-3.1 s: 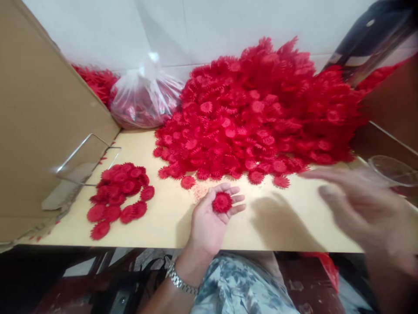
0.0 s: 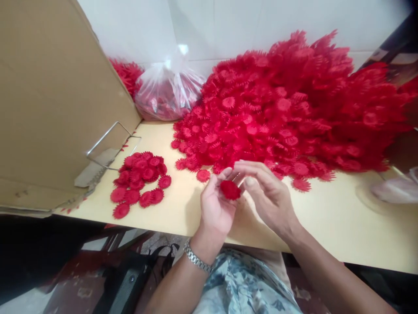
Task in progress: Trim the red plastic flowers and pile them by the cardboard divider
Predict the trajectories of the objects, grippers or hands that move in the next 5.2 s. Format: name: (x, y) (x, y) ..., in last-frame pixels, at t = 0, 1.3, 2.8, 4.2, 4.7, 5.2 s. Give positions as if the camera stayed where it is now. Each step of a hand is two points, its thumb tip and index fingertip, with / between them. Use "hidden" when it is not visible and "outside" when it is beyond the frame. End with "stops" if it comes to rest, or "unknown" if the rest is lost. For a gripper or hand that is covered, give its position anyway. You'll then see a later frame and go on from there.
stack of red plastic flowers: (229, 189) (227, 210) (222, 203) (211, 212) (213, 200) (212, 211)
left hand: (217, 173)/(229, 170) (233, 193)/(232, 201) (229, 199)/(225, 191) (211, 187)/(215, 202) (219, 191)/(216, 194) (213, 188)/(211, 207)
right hand: (247, 180)/(237, 168) (235, 202)/(232, 195) (248, 147)/(241, 146) (227, 171)/(224, 176) (230, 158)/(225, 154) (222, 183)/(227, 188)

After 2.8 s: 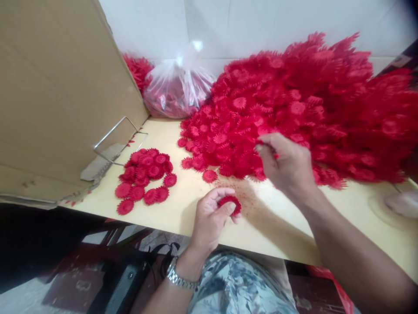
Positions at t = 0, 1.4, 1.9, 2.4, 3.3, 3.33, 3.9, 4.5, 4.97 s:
stack of red plastic flowers: (230, 206) (218, 214) (220, 202) (219, 214) (223, 214) (223, 213) (219, 205) (220, 214) (229, 199)
left hand: (237, 202)/(233, 194) (219, 189)/(221, 205) (227, 194)/(223, 196) (222, 190)/(217, 209) (224, 189)/(222, 208) (223, 189)/(222, 209) (228, 198)/(222, 203) (222, 191)/(224, 211) (225, 194)/(233, 192)
right hand: (259, 149)/(252, 149) (236, 173)/(233, 179) (241, 160)/(235, 156) (231, 185)/(235, 191) (226, 199)/(231, 204) (228, 196)/(233, 201) (245, 171)/(236, 167) (264, 151)/(260, 154) (225, 201)/(227, 199)

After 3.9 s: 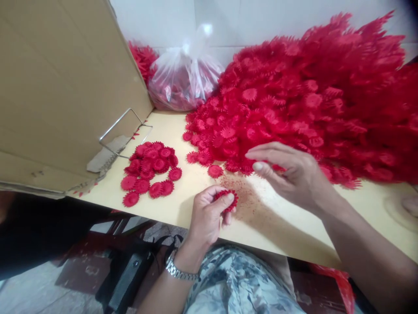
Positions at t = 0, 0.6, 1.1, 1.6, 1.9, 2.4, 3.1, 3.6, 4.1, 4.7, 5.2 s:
stack of red plastic flowers: (227, 201) (228, 209) (237, 194) (235, 195) (233, 194) (235, 194) (238, 191) (238, 193) (236, 196) (234, 198) (226, 194)
left hand: (237, 193)/(229, 198) (230, 186)/(231, 206) (233, 189)/(242, 187) (236, 190)/(238, 193) (233, 189)/(233, 191) (236, 188)/(235, 190) (235, 187)/(241, 189) (238, 193)/(239, 189) (231, 192)/(234, 189) (232, 192)/(236, 190) (222, 188)/(222, 193)
right hand: (256, 166)/(246, 162) (277, 145)/(272, 148) (233, 196)/(234, 195) (291, 134)/(275, 132) (292, 124)/(283, 129) (289, 123)/(282, 130) (238, 187)/(235, 191) (237, 191)/(232, 190) (244, 188)/(226, 180) (240, 190)/(235, 194) (311, 109)/(289, 100)

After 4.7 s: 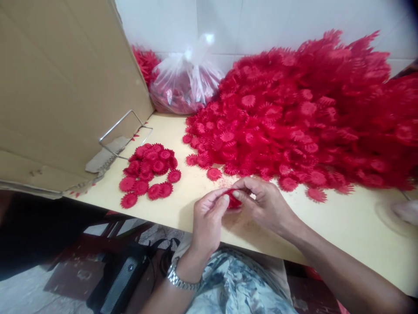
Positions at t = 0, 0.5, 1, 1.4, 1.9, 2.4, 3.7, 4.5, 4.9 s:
stack of red plastic flowers: (233, 200) (224, 196) (221, 200) (228, 207) (231, 208) (231, 208) (233, 202) (224, 201) (225, 196)
left hand: (230, 194)/(234, 192) (221, 190)/(220, 195) (229, 193)/(227, 194) (235, 191)/(230, 207) (233, 192)/(238, 203) (242, 195)/(235, 209) (239, 197)/(231, 205) (227, 188)/(230, 188) (235, 191)/(235, 195)
right hand: (238, 192)/(234, 196) (306, 116)/(286, 107) (259, 172)/(247, 165) (235, 204)/(234, 204) (304, 118)/(294, 109) (241, 197)/(239, 197) (235, 202)/(236, 202) (249, 176)/(252, 183) (239, 194)/(244, 197)

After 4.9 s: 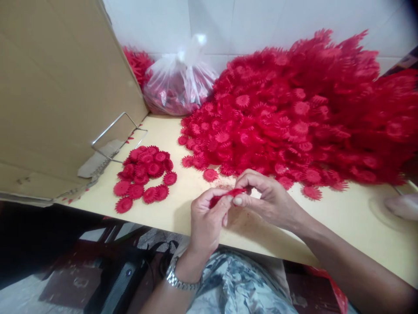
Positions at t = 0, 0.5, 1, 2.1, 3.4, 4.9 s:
stack of red plastic flowers: (221, 199) (218, 199) (227, 197) (224, 198) (223, 203) (224, 207)
left hand: (231, 193)/(231, 197) (219, 187)/(217, 198) (228, 181)/(229, 189) (231, 193)/(230, 195) (225, 194)/(228, 198) (231, 195)/(228, 210)
right hand: (235, 196)/(239, 199) (286, 123)/(277, 121) (242, 175)/(234, 179) (237, 187)/(235, 195) (286, 98)/(272, 96) (228, 206)/(229, 207)

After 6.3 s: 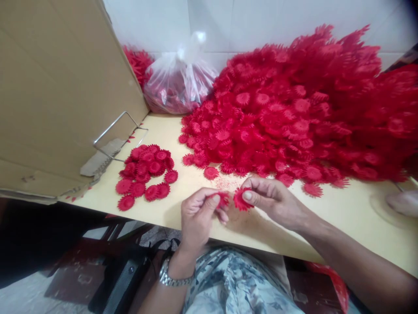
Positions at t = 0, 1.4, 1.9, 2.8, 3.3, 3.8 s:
stack of red plastic flowers: (222, 200) (231, 194) (226, 103) hidden hidden hidden
stack of red plastic flowers: (170, 176) (170, 176) (170, 176) (170, 176) (182, 188) hidden
left hand: (219, 194)/(221, 197) (226, 188)/(230, 194) (231, 98)/(234, 91) (144, 193)/(149, 186) (167, 199)/(169, 185) (186, 174)/(203, 199)
right hand: (241, 193)/(247, 203) (234, 186)/(233, 190) (268, 70)/(267, 80) (187, 179)/(188, 181) (194, 191)/(192, 196) (233, 207)/(221, 203)

